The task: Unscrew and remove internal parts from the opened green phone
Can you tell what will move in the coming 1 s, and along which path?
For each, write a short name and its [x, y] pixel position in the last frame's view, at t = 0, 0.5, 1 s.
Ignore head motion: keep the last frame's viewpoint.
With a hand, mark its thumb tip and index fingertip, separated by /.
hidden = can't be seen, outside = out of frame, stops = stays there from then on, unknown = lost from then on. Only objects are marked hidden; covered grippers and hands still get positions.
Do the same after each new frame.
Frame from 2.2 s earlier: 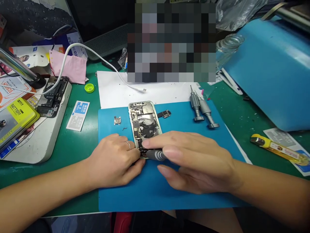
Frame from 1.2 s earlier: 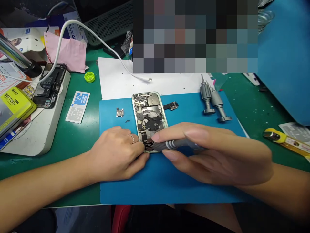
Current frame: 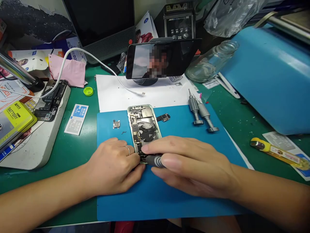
grey precision screwdriver: [158, 161] [158, 159] [164, 158]
right hand: [159, 164]/[150, 165] [156, 162]/[154, 154] [160, 161]/[175, 142]

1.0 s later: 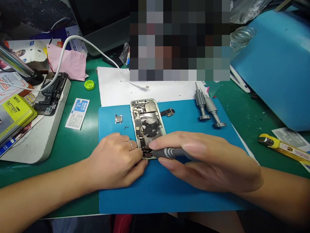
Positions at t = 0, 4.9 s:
left hand: [147, 158]/[131, 163] [145, 153]/[146, 149]

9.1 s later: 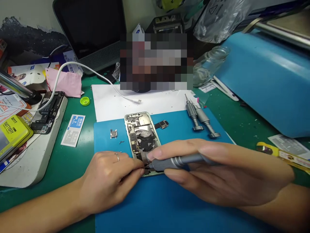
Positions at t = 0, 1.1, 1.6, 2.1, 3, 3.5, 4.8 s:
right hand: [160, 171]/[158, 156] [159, 171]/[151, 147] [164, 170]/[156, 153] [160, 170]/[155, 153] unknown

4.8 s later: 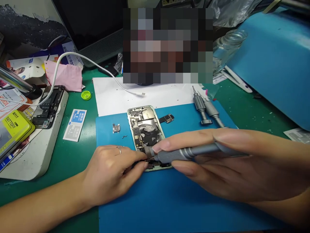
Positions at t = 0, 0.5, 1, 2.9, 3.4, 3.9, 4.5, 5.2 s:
grey precision screwdriver: hidden hidden [183, 153] hidden hidden [173, 167] [161, 169] [164, 174]
left hand: [145, 162]/[149, 161] [144, 163]/[148, 162] [145, 162]/[148, 163] [138, 157]/[140, 159] [143, 159]/[141, 161] [143, 160]/[141, 162] [138, 158]/[141, 164] [139, 159]/[141, 163]

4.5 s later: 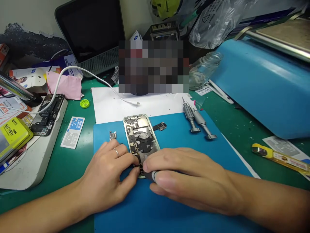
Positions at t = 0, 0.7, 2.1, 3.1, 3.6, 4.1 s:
right hand: [158, 184]/[150, 182] [159, 191]/[150, 185] [163, 193]/[153, 187] [163, 192]/[153, 187] unknown

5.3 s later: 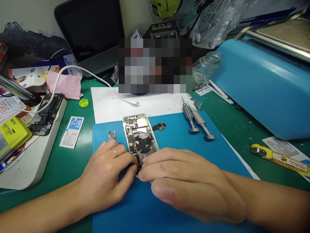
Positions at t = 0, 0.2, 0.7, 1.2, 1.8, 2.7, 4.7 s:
grey precision screwdriver: [152, 183] [152, 184] [154, 186] [154, 181] [175, 159] [173, 155] [186, 106]
left hand: [134, 165]/[135, 171] [133, 164]/[136, 170] [135, 165]/[136, 170] [134, 164]/[136, 170] [135, 168]/[137, 169] [128, 167]/[123, 178] [136, 172]/[139, 173]
right hand: [163, 199]/[144, 192] [166, 195]/[145, 191] [156, 201]/[140, 188] [151, 192]/[140, 187] [164, 159]/[178, 123] [158, 159]/[158, 132] [181, 105]/[172, 106]

